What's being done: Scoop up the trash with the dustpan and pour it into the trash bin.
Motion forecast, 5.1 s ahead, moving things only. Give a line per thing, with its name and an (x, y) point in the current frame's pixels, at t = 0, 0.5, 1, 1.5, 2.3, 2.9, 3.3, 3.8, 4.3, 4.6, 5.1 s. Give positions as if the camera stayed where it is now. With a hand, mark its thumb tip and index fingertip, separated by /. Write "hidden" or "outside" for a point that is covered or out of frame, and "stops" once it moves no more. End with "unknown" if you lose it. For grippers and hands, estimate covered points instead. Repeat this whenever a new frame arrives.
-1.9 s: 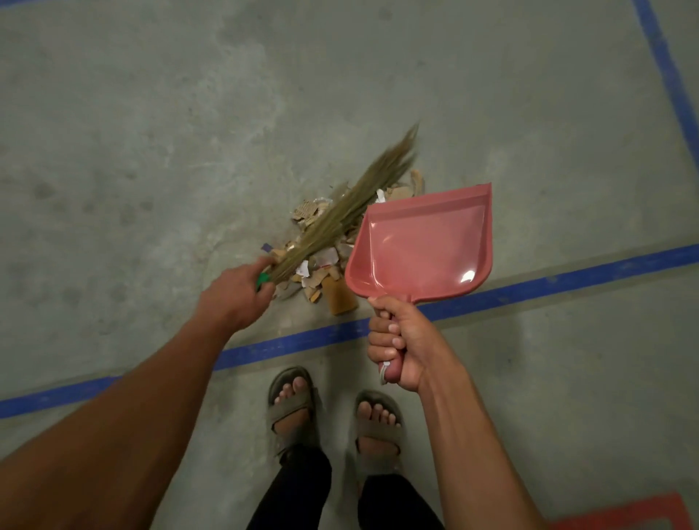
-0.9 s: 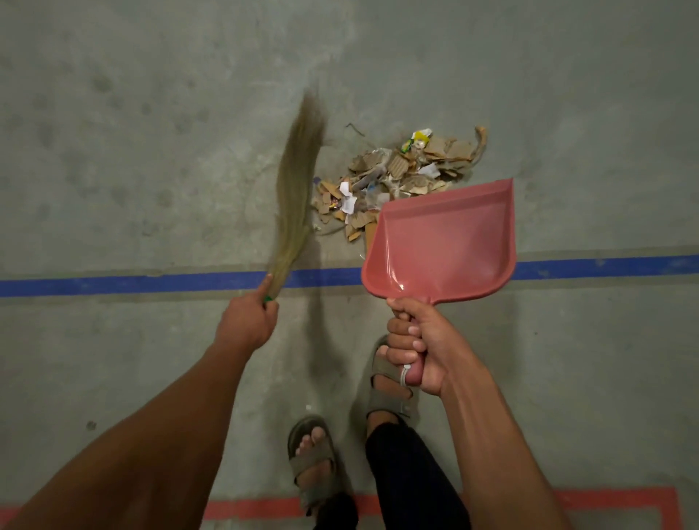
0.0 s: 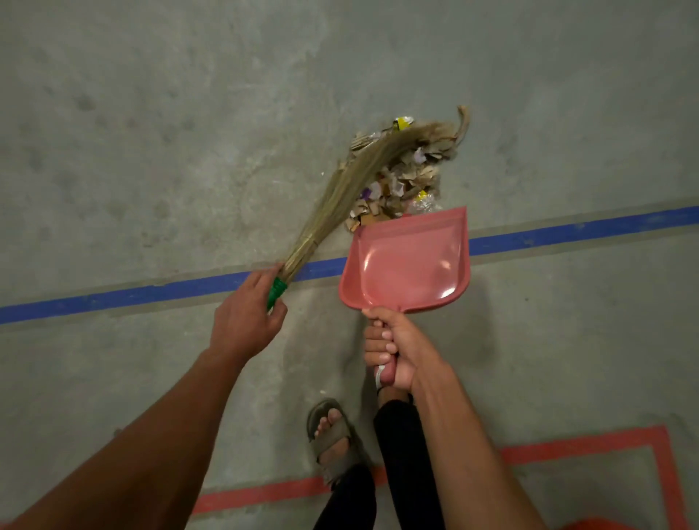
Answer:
grass broom with green handle: (333, 208) (350, 154) (363, 145) (392, 138) (409, 201) (455, 220) (542, 290) outside outside outside outside
pink plastic dustpan: (407, 264) (391, 281) (374, 266) (392, 238) (404, 238) (457, 266) (523, 350) outside outside outside outside
pile of cardboard and paper scraps: (402, 175) (405, 173) (399, 175) (403, 178) (381, 176) stops
left hand: (282, 302)/(275, 262) (301, 218)/(302, 193) (329, 189)/(328, 165) (349, 170)/(353, 152) (348, 234)/(357, 213) (373, 282)/(392, 241) (413, 361)/(455, 317) outside outside outside outside
right hand: (362, 315)/(379, 324) (361, 306)/(375, 319) (357, 287)/(359, 305) (378, 252)/(378, 267) (375, 255)/(389, 267) (415, 307)/(433, 321) (462, 397)/(497, 429) outside outside outside outside

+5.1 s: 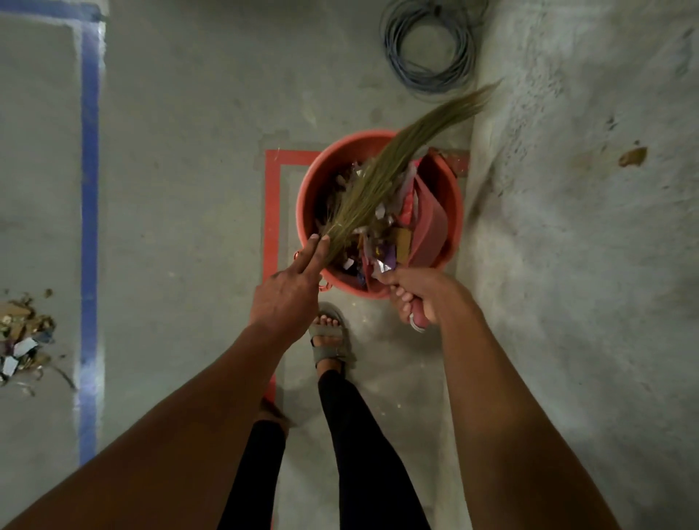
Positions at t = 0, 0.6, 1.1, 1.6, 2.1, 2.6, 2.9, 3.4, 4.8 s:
grass broom with green handle: (368, 191) (349, 194) (342, 182) (397, 154) (381, 177) (331, 254) (303, 277) (253, 223) (279, 193)
pink plastic dustpan: (424, 227) (447, 227) (497, 207) (516, 137) (500, 137) (452, 244) (448, 281) (426, 262) (384, 205)
left hand: (308, 284)/(324, 234) (297, 287)/(303, 243) (287, 274)/(290, 231) (355, 192)/(366, 155) (339, 196)/(350, 176) (265, 280)/(290, 262) (235, 306)/(258, 285) (219, 272)/(227, 236) (270, 216)/(262, 191)
right hand: (375, 280)/(388, 289) (426, 307)/(424, 317) (430, 276)/(433, 278) (458, 202)/(474, 196) (448, 218)/(466, 215) (404, 318)/(416, 318) (393, 347)/(399, 352) (368, 284)/(386, 294) (363, 218)/(376, 230)

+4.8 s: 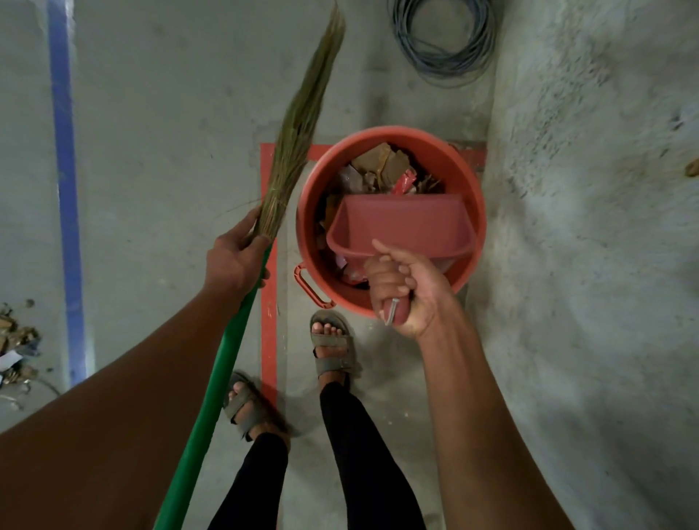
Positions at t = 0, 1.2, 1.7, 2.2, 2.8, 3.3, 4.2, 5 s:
grass broom with green handle: (275, 208) (254, 233) (159, 286) (55, 358) outside outside outside outside
pink plastic dustpan: (402, 229) (375, 256) (272, 270) (91, 338) outside outside outside outside
pile of cardboard and paper scraps: (15, 350) (15, 350) (15, 350) (15, 350) (15, 350) (15, 350) outside outside
left hand: (265, 235)/(255, 205) (253, 260)/(235, 233) (178, 321)/(174, 315) (84, 383)/(71, 371) (3, 418)/outside outside (34, 391)/outside (29, 444)/(1, 444)
right hand: (376, 245)/(393, 261) (346, 274)/(367, 286) (232, 303)/(244, 320) (83, 383)/(100, 389) outside outside outside outside

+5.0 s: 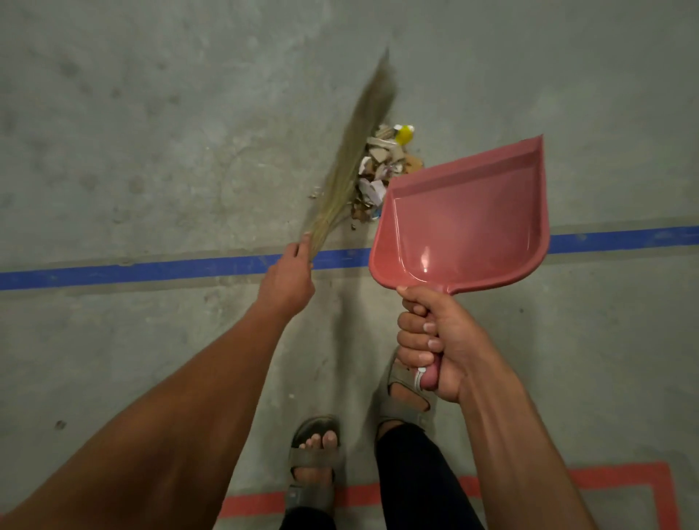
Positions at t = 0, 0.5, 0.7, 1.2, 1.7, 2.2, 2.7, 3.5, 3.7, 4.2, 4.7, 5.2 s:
grass broom with green handle: (333, 202) (279, 221) (293, 234) (343, 218) (425, 212) (438, 220) (404, 211) (373, 130) (372, 121) (390, 111) (398, 163) (371, 206)
pink plastic dustpan: (463, 224) (445, 245) (438, 253) (431, 252) (500, 249) (526, 251) (512, 262) (404, 260) (377, 258) (370, 233) (382, 226) (402, 240)
pile of cardboard and paper scraps: (382, 173) (380, 180) (380, 180) (400, 176) (400, 177) (398, 170) (398, 170) (398, 170) (398, 170) (394, 172) (388, 207) (395, 246)
left hand: (304, 267)/(302, 234) (273, 280)/(258, 250) (283, 305)/(275, 276) (310, 297)/(306, 263) (388, 281)/(388, 248) (389, 298)/(390, 265) (372, 280)/(370, 245) (338, 183)/(335, 156) (335, 166)/(338, 139) (347, 141)/(352, 123) (330, 186)/(343, 168) (318, 220)/(334, 201)
right hand: (400, 292)/(424, 309) (386, 312)/(408, 328) (382, 319)/(403, 335) (375, 318)/(395, 333) (426, 303)/(444, 317) (448, 303)/(463, 315) (440, 314)/(456, 323) (369, 288)/(390, 302) (345, 284)/(363, 297) (340, 254)/(347, 274) (366, 251)/(373, 274) (382, 273)/(396, 285)

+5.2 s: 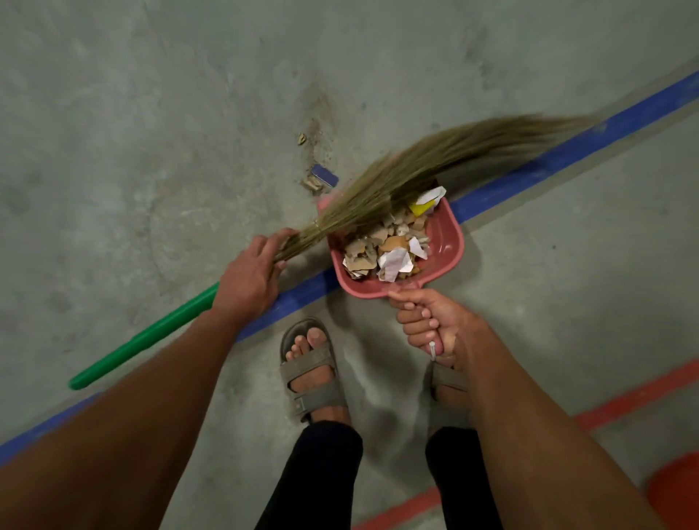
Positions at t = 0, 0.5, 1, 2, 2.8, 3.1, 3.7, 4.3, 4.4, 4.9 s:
grass broom with green handle: (339, 216) (272, 128) (329, 250) (363, 279) (429, 302) (517, 317) outside outside outside outside
pink plastic dustpan: (395, 246) (388, 265) (386, 265) (442, 293) (484, 311) (589, 331) outside outside outside outside
pile of cardboard and paper scraps: (388, 246) (380, 265) (380, 269) (434, 303) (490, 324) (607, 355) outside hidden hidden hidden
left hand: (285, 263)/(293, 232) (235, 198)/(229, 164) (279, 289)/(288, 260) (311, 305)/(326, 277) (375, 332)/(390, 300) (441, 358)/(464, 315) outside outside outside outside
right hand: (388, 298)/(411, 307) (396, 331)/(420, 334) (389, 318)/(413, 321) (440, 349)/(462, 356) (474, 374)/(488, 371) (564, 419)/(595, 423) outside outside outside outside

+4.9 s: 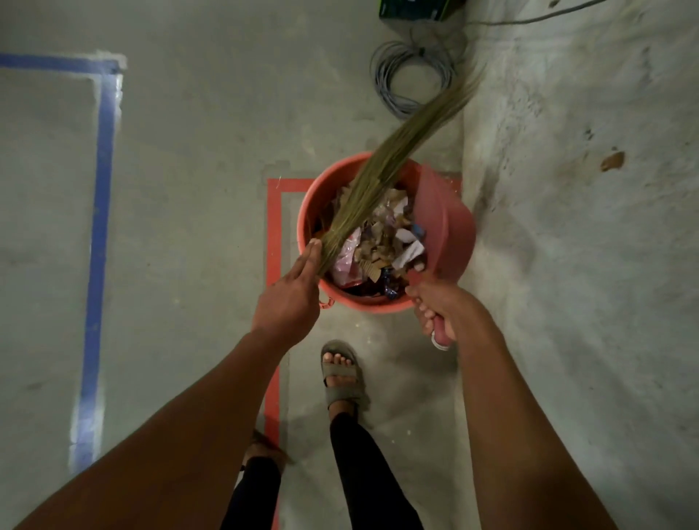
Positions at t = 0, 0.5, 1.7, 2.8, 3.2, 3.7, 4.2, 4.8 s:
grass broom with green handle: (355, 208) (338, 198) (278, 226) (247, 246) (257, 245) (272, 231) (273, 239) (277, 240)
pink plastic dustpan: (442, 229) (441, 232) (348, 218) (382, 255) (376, 249) (376, 227) (378, 244) (385, 248)
left hand: (312, 280)/(317, 239) (298, 272)/(303, 229) (269, 297)/(260, 259) (242, 292)/(229, 262) (257, 278)/(244, 252) (270, 259)/(258, 233) (273, 269)/(261, 244) (276, 269)/(264, 242)
right hand: (408, 292)/(417, 298) (431, 304)/(426, 313) (313, 275)/(324, 288) (360, 264)/(378, 278) (357, 258)/(373, 267) (365, 232)/(377, 246) (366, 246)/(379, 263) (362, 239)/(379, 253)

